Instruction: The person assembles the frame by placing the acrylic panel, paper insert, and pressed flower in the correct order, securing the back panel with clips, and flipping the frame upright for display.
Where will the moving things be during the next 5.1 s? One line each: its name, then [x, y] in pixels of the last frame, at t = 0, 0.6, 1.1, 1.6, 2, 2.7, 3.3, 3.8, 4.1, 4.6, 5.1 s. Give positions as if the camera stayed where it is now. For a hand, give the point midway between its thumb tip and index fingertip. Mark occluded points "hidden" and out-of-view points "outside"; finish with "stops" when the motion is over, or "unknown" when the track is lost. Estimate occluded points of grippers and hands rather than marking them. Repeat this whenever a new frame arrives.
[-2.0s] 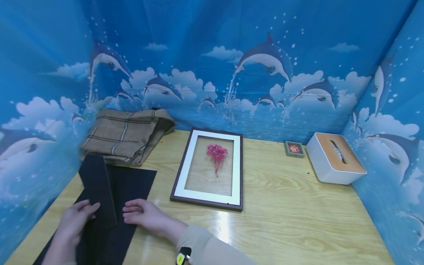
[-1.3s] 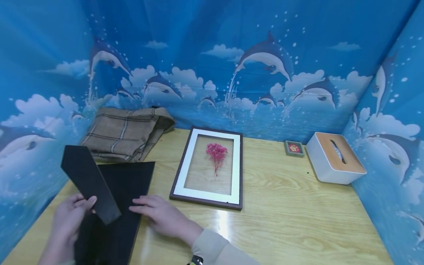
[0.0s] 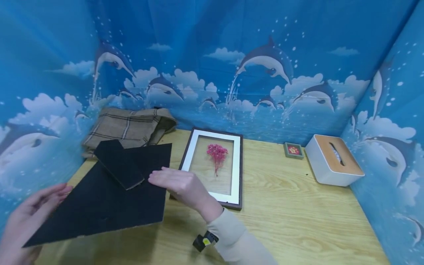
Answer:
black backing board with stand: [119, 190] [145, 175] [161, 175] [163, 163] [151, 144] [165, 145] [173, 147] [183, 164] [183, 173] [183, 166] [172, 147]
right hand: [153, 180] [177, 172] [192, 172] [209, 159] [208, 165] [184, 180] [204, 173] [232, 176] [239, 176] [242, 164] [196, 190]

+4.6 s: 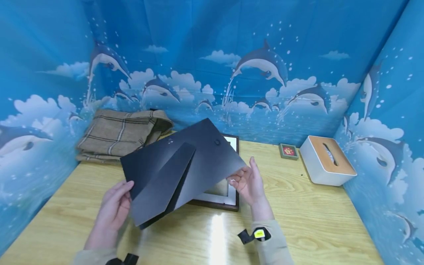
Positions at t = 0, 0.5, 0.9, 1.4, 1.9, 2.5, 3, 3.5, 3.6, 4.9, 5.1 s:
black backing board with stand: [180, 168] [169, 148] [175, 148] [185, 150] [199, 161] [206, 167] stops
left hand: [129, 186] [141, 182] [152, 183] [155, 187] [158, 173] [175, 170] [178, 170] [178, 166] [178, 166] [178, 173] [178, 172]
right hand: [239, 164] [194, 192] [191, 194] [209, 191] [228, 196] [234, 199] [236, 196] [233, 190] stops

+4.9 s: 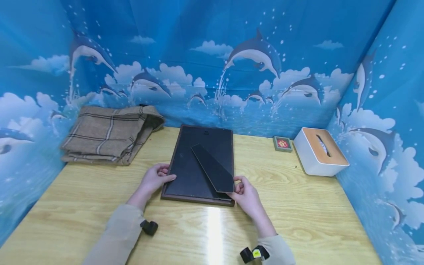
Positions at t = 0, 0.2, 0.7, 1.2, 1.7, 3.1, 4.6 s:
right hand: [229, 186] [230, 186] [232, 184] [229, 188] [229, 188] [225, 182] [225, 151]

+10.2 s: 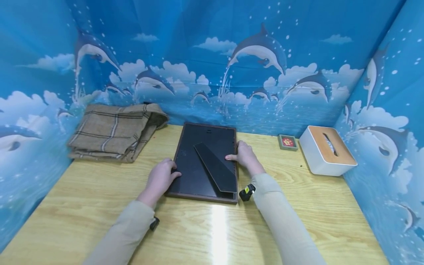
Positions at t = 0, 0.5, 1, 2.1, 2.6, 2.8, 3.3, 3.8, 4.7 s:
left hand: [177, 171] [175, 172] [174, 170] [174, 170] [175, 170] [174, 169] [175, 170] [170, 161] [174, 154]
right hand: [230, 152] [232, 150] [235, 177] [225, 192] [225, 191] [226, 190] [226, 187] [242, 167] [233, 155]

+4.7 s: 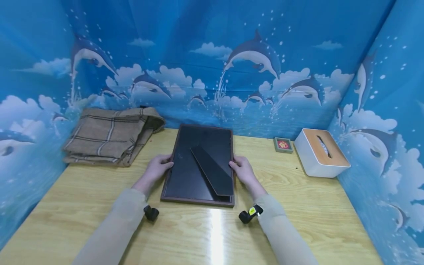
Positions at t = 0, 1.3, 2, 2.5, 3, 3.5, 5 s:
black backing board with stand: [201, 163] [213, 133] [214, 136] [214, 136] [215, 136] [212, 136] [200, 139]
brown picture frame with pressed flower: [201, 163] [214, 129] [215, 132] [215, 132] [215, 132] [213, 130] [201, 130]
left hand: [170, 158] [174, 141] [174, 142] [178, 147] [213, 166] [202, 166] [188, 189]
right hand: [230, 158] [249, 141] [252, 142] [251, 141] [251, 144] [247, 151] [234, 162]

